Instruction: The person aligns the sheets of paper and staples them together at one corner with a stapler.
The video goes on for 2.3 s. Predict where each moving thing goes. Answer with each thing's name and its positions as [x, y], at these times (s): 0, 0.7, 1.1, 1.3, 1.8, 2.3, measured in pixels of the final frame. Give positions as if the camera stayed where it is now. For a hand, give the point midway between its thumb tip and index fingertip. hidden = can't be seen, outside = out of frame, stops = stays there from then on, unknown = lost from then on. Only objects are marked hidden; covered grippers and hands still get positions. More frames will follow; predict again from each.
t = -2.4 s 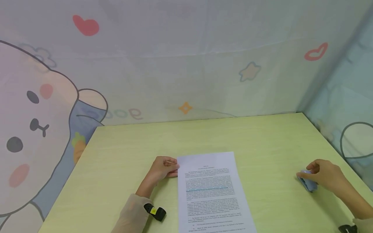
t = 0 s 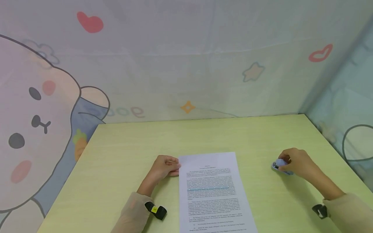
small blue stapler: [282, 167] [265, 162] [257, 159] [252, 158] [244, 157] [241, 155]
right hand: [272, 162] [256, 160] [249, 158] [245, 157] [237, 156] [233, 155]

